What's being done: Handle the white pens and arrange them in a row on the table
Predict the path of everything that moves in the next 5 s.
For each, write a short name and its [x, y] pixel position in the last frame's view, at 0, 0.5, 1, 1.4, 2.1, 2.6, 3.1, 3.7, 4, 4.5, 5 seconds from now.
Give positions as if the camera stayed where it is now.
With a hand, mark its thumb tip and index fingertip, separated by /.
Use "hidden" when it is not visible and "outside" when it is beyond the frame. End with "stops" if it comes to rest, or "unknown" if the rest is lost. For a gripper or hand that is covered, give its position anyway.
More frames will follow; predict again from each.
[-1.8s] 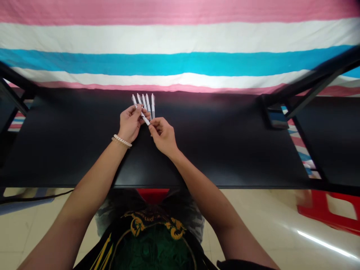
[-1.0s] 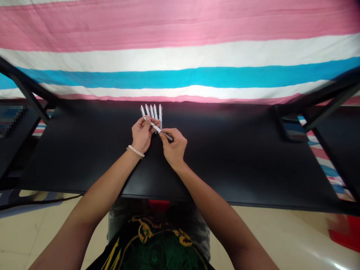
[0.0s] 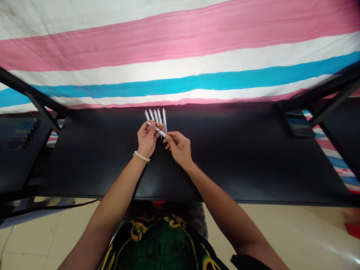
white pen with gray grip: [161, 133] [160, 132] [158, 132] [158, 131] [158, 132] [157, 131] [158, 132] [158, 132] [158, 133] [152, 135] [150, 137]
left hand: [155, 121]/[155, 122] [152, 120]/[151, 121] [149, 120]/[150, 121] [150, 119]/[150, 121] [151, 121]/[150, 121] [150, 121]/[150, 121] [150, 120]/[150, 121] [150, 120]/[151, 121] [150, 119]/[151, 121] [139, 117]/[147, 127] [139, 118]/[143, 130]
right hand: [166, 135]/[165, 135] [163, 139]/[166, 132] [164, 136]/[163, 135] [163, 137]/[163, 132] [163, 137]/[163, 133] [163, 138]/[162, 133] [163, 137]/[162, 133] [163, 138]/[162, 136] [162, 139]/[160, 138] [158, 144]/[157, 145] [156, 145]/[158, 147]

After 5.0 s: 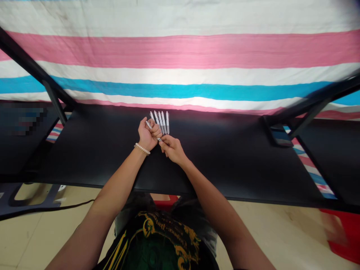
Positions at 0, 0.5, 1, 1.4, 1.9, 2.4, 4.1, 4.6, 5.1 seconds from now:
white pen with gray grip: [155, 133] [155, 134] [155, 135] [154, 135] [146, 129] [148, 126] [153, 124] stops
left hand: [147, 115]/[150, 127] [146, 116]/[148, 126] [142, 117]/[149, 122] [138, 115]/[148, 122] [133, 114]/[139, 120] [135, 111]/[143, 113] [140, 113]/[143, 117] [140, 113]/[144, 117] [145, 115]/[146, 117]
right hand: [159, 142]/[161, 144] [160, 138]/[163, 135] [164, 134]/[164, 134] [165, 134]/[163, 135] [163, 135]/[163, 136] [162, 136]/[163, 138] unknown

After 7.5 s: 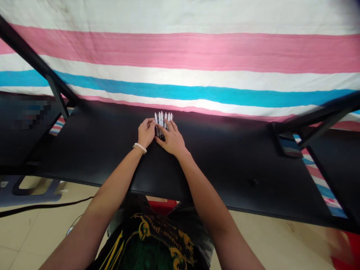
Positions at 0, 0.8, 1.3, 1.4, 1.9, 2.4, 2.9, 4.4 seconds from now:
white pen with gray grip: [156, 124] [157, 147] [153, 158] [153, 158] [154, 160] [153, 159] stops
white pen with gray grip: [172, 123] [174, 146] [170, 154] [170, 154] [170, 156] [171, 155] [171, 154] [165, 129]
white pen with gray grip: [159, 124] [160, 146] [157, 157] stops
white pen with gray grip: [162, 124] [163, 145] [160, 156] stops
white pen with gray grip: [165, 124] [167, 147] [163, 156] stops
white pen with gray grip: [169, 124] [170, 147] [167, 155] stops
right hand: [157, 137]/[157, 125] [155, 161]/[156, 146] [152, 170]/[153, 154] [152, 170]/[153, 154] [152, 170]/[153, 154] [151, 171]/[154, 154] [173, 161]/[170, 157] [168, 136]/[169, 135]

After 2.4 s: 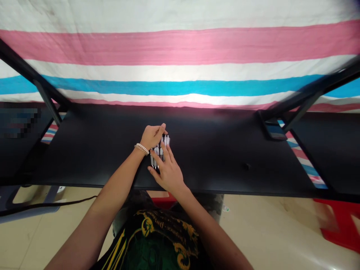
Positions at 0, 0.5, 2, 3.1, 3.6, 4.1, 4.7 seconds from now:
white pen with gray grip: [168, 149] [169, 149] [160, 124] [157, 123] [159, 123] [161, 124] [162, 125]
left hand: [165, 124]/[168, 133] [164, 122]/[166, 132] [152, 114]/[155, 115] [153, 114]/[153, 116] [154, 114]/[153, 116] stops
right hand: [151, 166]/[152, 151] [171, 155]/[168, 151] [164, 131]/[165, 131] [166, 128]/[165, 125] stops

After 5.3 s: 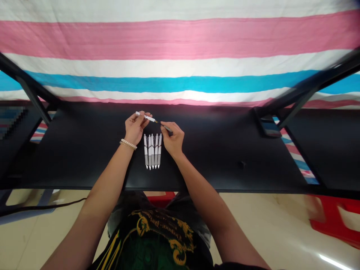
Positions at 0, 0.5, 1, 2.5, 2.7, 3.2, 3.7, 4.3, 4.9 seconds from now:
left hand: [144, 111]/[145, 113] [149, 114]/[149, 115] [151, 115]/[151, 116] [147, 113]/[148, 114] stops

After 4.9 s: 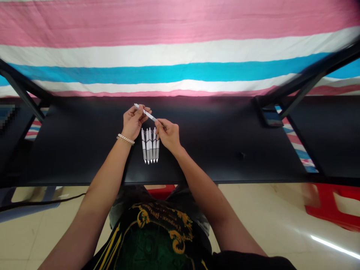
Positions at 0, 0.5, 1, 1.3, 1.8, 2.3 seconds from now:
white pen with gray grip: [150, 116] [147, 113] [147, 114] [139, 120] [131, 120] [132, 122]
left hand: [143, 105]/[144, 107] [137, 103]/[139, 104] [137, 103]/[139, 104] [126, 100]/[131, 108] [112, 105]/[122, 116] [115, 104]/[121, 117]
right hand: [155, 121]/[153, 120] [158, 120]/[156, 120] [157, 121]/[158, 130] [158, 120]/[154, 124] [165, 116]/[159, 123] [164, 116]/[159, 124]

